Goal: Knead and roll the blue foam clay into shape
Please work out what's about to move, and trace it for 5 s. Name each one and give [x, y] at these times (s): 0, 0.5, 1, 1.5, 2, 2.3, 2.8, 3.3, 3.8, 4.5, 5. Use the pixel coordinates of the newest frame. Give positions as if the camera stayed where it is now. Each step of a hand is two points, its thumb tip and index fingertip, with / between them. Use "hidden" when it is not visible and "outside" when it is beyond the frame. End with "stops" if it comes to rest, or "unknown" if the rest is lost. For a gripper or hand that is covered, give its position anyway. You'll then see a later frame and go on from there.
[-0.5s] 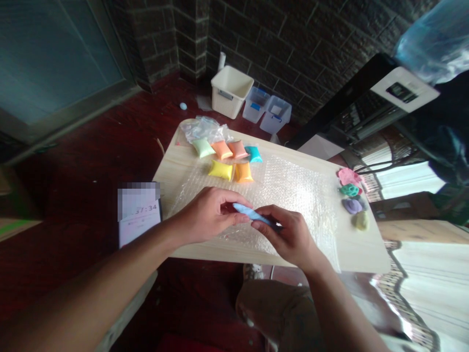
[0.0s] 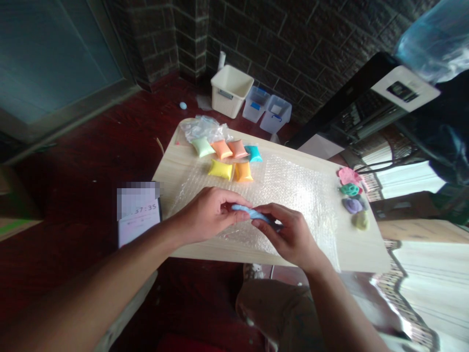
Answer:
light blue foam clay: [254, 214] [261, 215] [258, 217] [261, 216] [258, 214] [262, 216] [253, 201] [243, 188] [232, 181] [231, 191] [236, 196]
left hand: [251, 215]/[255, 210] [252, 218]/[256, 213] [253, 220]/[259, 212] [252, 217]/[256, 212] [253, 215]/[255, 210] [255, 215]/[257, 213] [243, 188]/[240, 173] [229, 166]/[231, 162] [207, 154]/[210, 148] [200, 149]/[209, 149] [222, 164]/[223, 147]
right hand: [255, 222]/[252, 217] [255, 223]/[250, 216] [257, 224]/[250, 217] [256, 222]/[253, 216] [258, 219]/[254, 221] [256, 222]/[253, 218] [255, 219]/[264, 225] [255, 214]/[256, 220] [253, 219]/[250, 223] [251, 216]/[254, 211] [259, 208]/[261, 197]

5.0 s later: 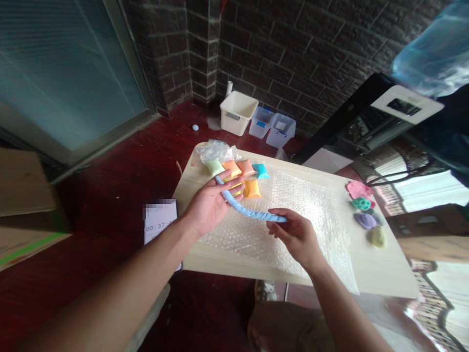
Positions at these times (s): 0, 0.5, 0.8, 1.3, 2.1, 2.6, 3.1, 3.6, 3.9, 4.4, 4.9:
light blue foam clay: [246, 212] [256, 219] [258, 235] [263, 233] [256, 219] [256, 213] [259, 212] [268, 207] [267, 210] [268, 229] [264, 219]
left hand: [233, 184]/[234, 169] [248, 199]/[251, 183] [261, 209]/[264, 196] [271, 220]/[277, 213] [264, 209]/[266, 201] [259, 210]/[263, 198] [262, 208]/[261, 195] [267, 208]/[269, 214] [267, 212]/[272, 221] [274, 238]/[270, 230] [266, 228]/[267, 218]
right hand: [268, 224]/[269, 212] [281, 212]/[283, 214] [274, 217]/[273, 217] [272, 220]/[272, 217] [268, 223]/[271, 214] [255, 232]/[259, 222] [255, 232]/[256, 227] [277, 212]/[257, 226] [276, 211]/[250, 236] [270, 220]/[266, 214] [276, 222]/[278, 210]

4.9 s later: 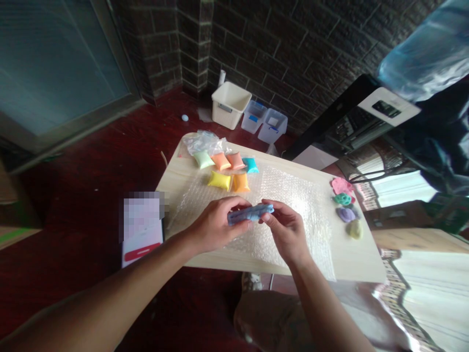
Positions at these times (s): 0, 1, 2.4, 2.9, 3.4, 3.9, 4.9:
light blue foam clay: [251, 212] [246, 203] [247, 202] [248, 202] [246, 204] [244, 218] [239, 230]
left hand: [253, 222]/[254, 212] [248, 210]/[247, 195] [250, 211]/[248, 194] [250, 210]/[248, 194] [249, 212]/[246, 197] [251, 229]/[243, 225] [254, 225]/[251, 234]
right hand: [263, 215]/[265, 203] [267, 215]/[270, 207] [272, 208]/[271, 204] [266, 215]/[270, 201] [266, 213]/[268, 206] [259, 218]/[260, 213] [256, 230]/[256, 214]

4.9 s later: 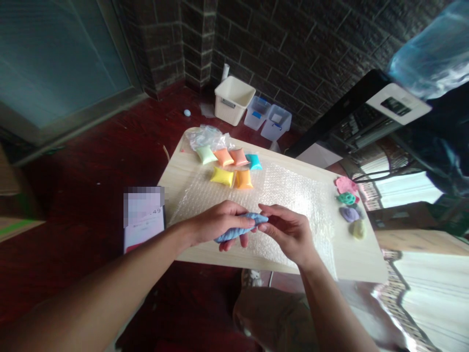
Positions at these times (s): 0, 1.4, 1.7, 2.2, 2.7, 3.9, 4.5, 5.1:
light blue foam clay: [242, 227] [251, 207] [253, 210] [255, 213] [255, 217] [254, 209] [252, 207] [262, 201]
left hand: [258, 223]/[254, 232] [251, 200]/[251, 197] [256, 204]/[253, 196] [259, 217]/[257, 209] [258, 216]/[258, 213] [250, 205]/[247, 202] [250, 200]/[249, 199] [248, 196]/[246, 193]
right hand: [260, 228]/[260, 211] [261, 214]/[259, 206] [255, 218]/[254, 210] [261, 211]/[258, 209] [263, 210]/[259, 208] [263, 211]/[262, 208] [266, 206]/[263, 200] [263, 215]/[273, 193]

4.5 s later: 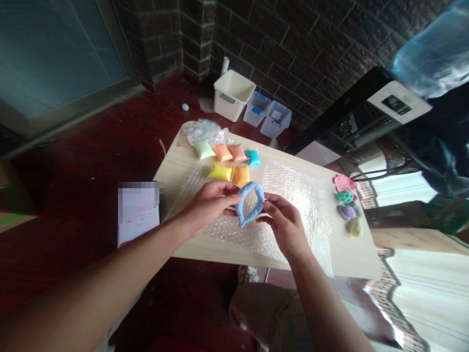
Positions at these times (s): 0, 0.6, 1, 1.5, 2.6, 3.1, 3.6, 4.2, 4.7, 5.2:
light blue foam clay: [250, 203] [260, 198] [252, 202] [252, 205] [248, 212] [251, 209] [255, 214] [253, 227] [254, 226] [251, 222]
left hand: [248, 197]/[247, 196] [246, 193]/[244, 190] [251, 199]/[249, 190] [252, 198]/[253, 192] [247, 198]/[246, 194] [249, 196]/[247, 194] [255, 208]/[247, 204] [261, 212]/[256, 214] [260, 212]/[256, 205] [254, 207]/[251, 203]
right hand: [264, 203]/[262, 197] [261, 212]/[271, 190] [251, 217]/[254, 202] [246, 218]/[251, 206] [238, 227]/[240, 212] [243, 216]/[243, 213] [254, 211]/[246, 214] [261, 204]/[240, 227] [260, 204]/[243, 225] [255, 208]/[239, 222]

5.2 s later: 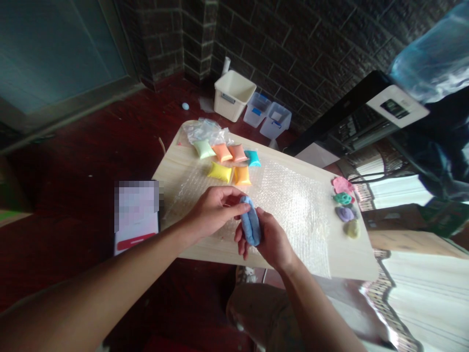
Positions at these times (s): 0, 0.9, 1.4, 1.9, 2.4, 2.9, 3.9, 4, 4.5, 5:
light blue foam clay: [251, 222] [250, 225] [248, 222] [251, 223] [249, 215] [249, 215] [246, 210] [246, 210] [246, 204] [244, 214]
left hand: [254, 207]/[251, 204] [248, 208]/[247, 196] [244, 191]/[242, 202] [249, 196]/[248, 198] [251, 206]/[250, 201] [263, 212]/[259, 212] unknown
right hand: [255, 208]/[238, 222] [249, 214]/[237, 222] [250, 218]/[235, 221] [252, 212]/[243, 219] [236, 227]/[243, 226] [235, 233]/[241, 235] [265, 199]/[259, 193] [257, 204]/[253, 198] [261, 206]/[252, 201] [252, 216]/[252, 204]

